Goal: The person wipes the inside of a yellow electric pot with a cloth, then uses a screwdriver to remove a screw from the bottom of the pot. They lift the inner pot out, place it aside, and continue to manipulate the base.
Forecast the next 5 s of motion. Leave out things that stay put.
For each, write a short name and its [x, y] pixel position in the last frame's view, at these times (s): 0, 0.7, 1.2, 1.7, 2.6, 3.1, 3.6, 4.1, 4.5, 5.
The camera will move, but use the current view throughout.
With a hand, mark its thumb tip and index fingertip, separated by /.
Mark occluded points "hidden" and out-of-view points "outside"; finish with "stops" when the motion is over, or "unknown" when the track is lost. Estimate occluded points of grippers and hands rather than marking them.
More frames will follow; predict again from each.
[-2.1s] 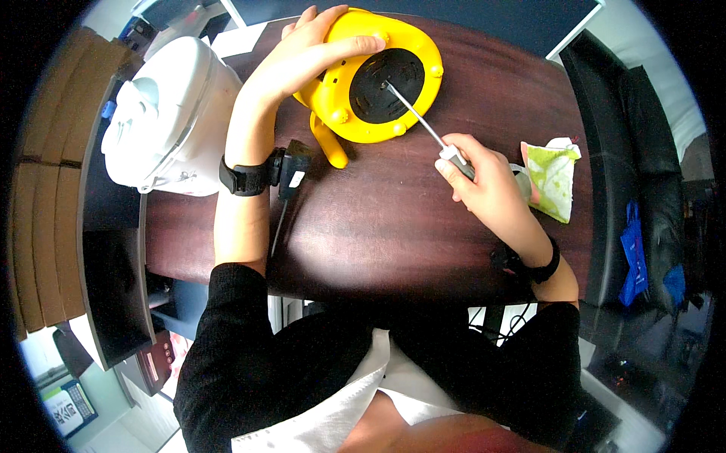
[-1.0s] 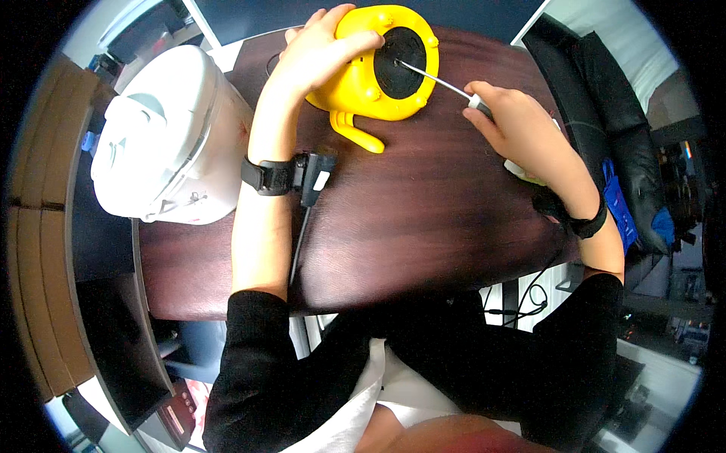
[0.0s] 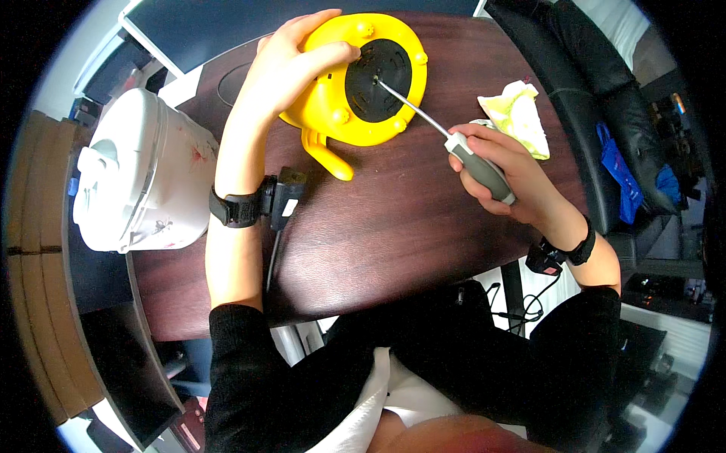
yellow electric pot: [356, 82] [365, 86] [372, 90] [369, 89] [367, 86] [372, 90] [377, 88] [371, 85] [374, 87] [377, 89]
gray and white screwdriver: [453, 140] [455, 150] [458, 154] [472, 132] [465, 147] [465, 144] [470, 147] [457, 153] [452, 158] [461, 156]
left hand: [343, 54]/[333, 20] [351, 52]/[348, 19] [374, 56]/[360, 15] [372, 52]/[361, 16] [359, 57]/[347, 20] [381, 53]/[370, 17] [381, 53]/[369, 16] [364, 49]/[354, 18] [382, 51]/[364, 15] [386, 54]/[360, 15]
right hand: [473, 139]/[452, 143] [476, 152]/[451, 149] [470, 146]/[451, 175] [473, 136]/[481, 144] [472, 141]/[459, 163] [468, 146]/[466, 161] [475, 147]/[471, 163] [468, 140]/[450, 172] [466, 144]/[449, 182] [468, 144]/[461, 178]

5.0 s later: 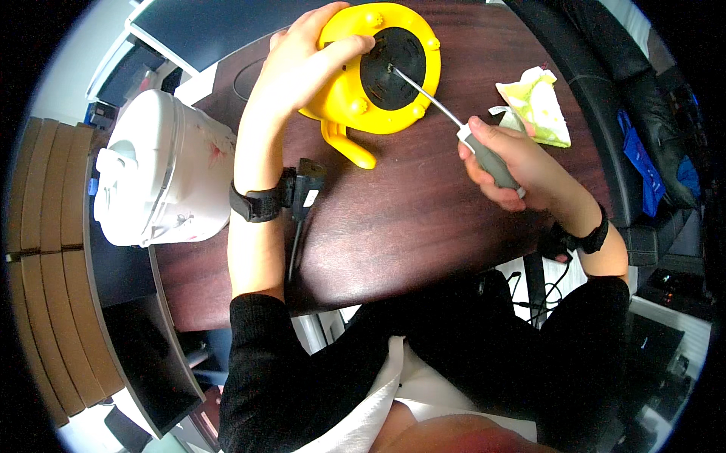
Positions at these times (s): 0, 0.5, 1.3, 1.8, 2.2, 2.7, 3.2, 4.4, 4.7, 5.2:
gray and white screwdriver: [465, 131] [465, 123] [466, 118] [468, 120] [477, 98] [468, 116] [474, 114] [452, 119] [450, 119] [448, 124]
right hand: [471, 119]/[467, 154] [470, 115]/[470, 146] [477, 102]/[468, 145] [475, 106]/[472, 147] [477, 107]/[496, 103] [481, 100]/[468, 146] [478, 98]/[479, 143] [457, 113]/[451, 148] stops

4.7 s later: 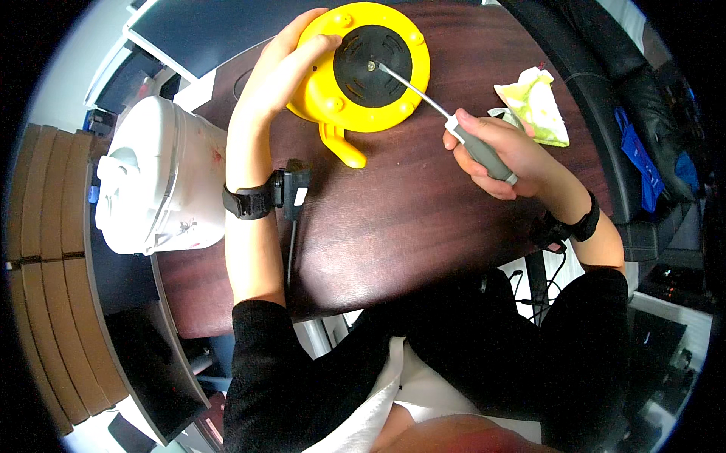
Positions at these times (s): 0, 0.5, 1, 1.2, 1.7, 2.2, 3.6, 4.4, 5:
gray and white screwdriver: [451, 122] [450, 127] [462, 117] [474, 95] [456, 127] [464, 104] [456, 120] [452, 123] [470, 108]
left hand: [330, 38]/[329, 17] [338, 37]/[327, 10] [349, 43]/[337, 12] [345, 42]/[334, 15] [351, 42]/[335, 14] [336, 39]/[326, 18] unknown
right hand: [460, 110]/[449, 150] [460, 112]/[449, 152] [460, 119]/[469, 143] [469, 113]/[487, 100] [458, 113]/[455, 152] [458, 111]/[476, 125] [464, 105]/[457, 153] [462, 107]/[453, 153] [464, 108]/[482, 132]

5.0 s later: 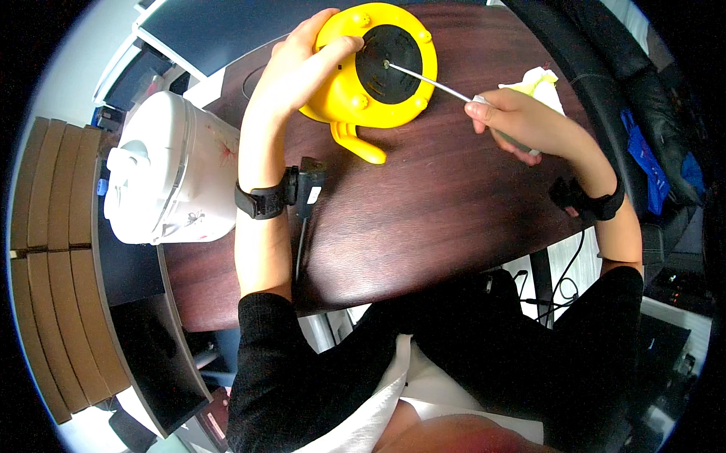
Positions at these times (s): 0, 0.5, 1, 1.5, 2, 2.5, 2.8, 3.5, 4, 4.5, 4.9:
gray and white screwdriver: [473, 104] [469, 114] [478, 64] [468, 114] [461, 115] [462, 117] [482, 86] [490, 86] [488, 77] stops
left hand: [353, 38]/[334, 13] [350, 39]/[336, 15] [350, 40]/[338, 17] [345, 37]/[334, 16] [346, 34]/[333, 14] [349, 38]/[336, 16] [357, 39]/[338, 12] [363, 46]/[345, 16] stops
right hand: [467, 104]/[485, 128] [472, 100]/[479, 140] [482, 81]/[499, 66] [472, 99]/[479, 145] [467, 96]/[469, 147] [467, 98]/[469, 146] [474, 66]/[496, 112] [482, 66]/[503, 115] [482, 56]/[502, 101] stops

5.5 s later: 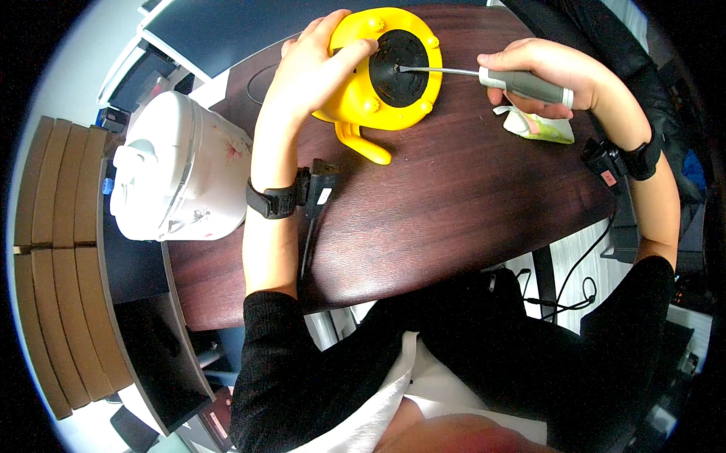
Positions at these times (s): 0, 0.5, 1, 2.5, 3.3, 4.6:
right hand: [480, 59]/[504, 100] [498, 93]/[506, 86] [496, 95]/[498, 94] [498, 92]/[500, 94] [512, 80]/[503, 54] [526, 82]/[533, 32]

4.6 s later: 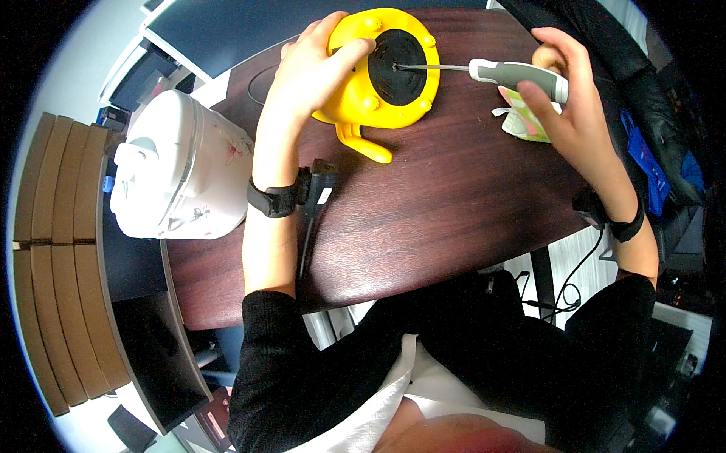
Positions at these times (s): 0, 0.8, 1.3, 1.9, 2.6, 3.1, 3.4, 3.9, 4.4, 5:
right hand: [524, 84]/[531, 34] [539, 68]/[533, 38] [531, 73]/[532, 34] [540, 62]/[533, 34] [534, 58]/[540, 19] [541, 56]/[541, 19] [538, 60]/[535, 25] [531, 64]/[536, 28] [524, 77]/[524, 38] [528, 73]/[529, 39]

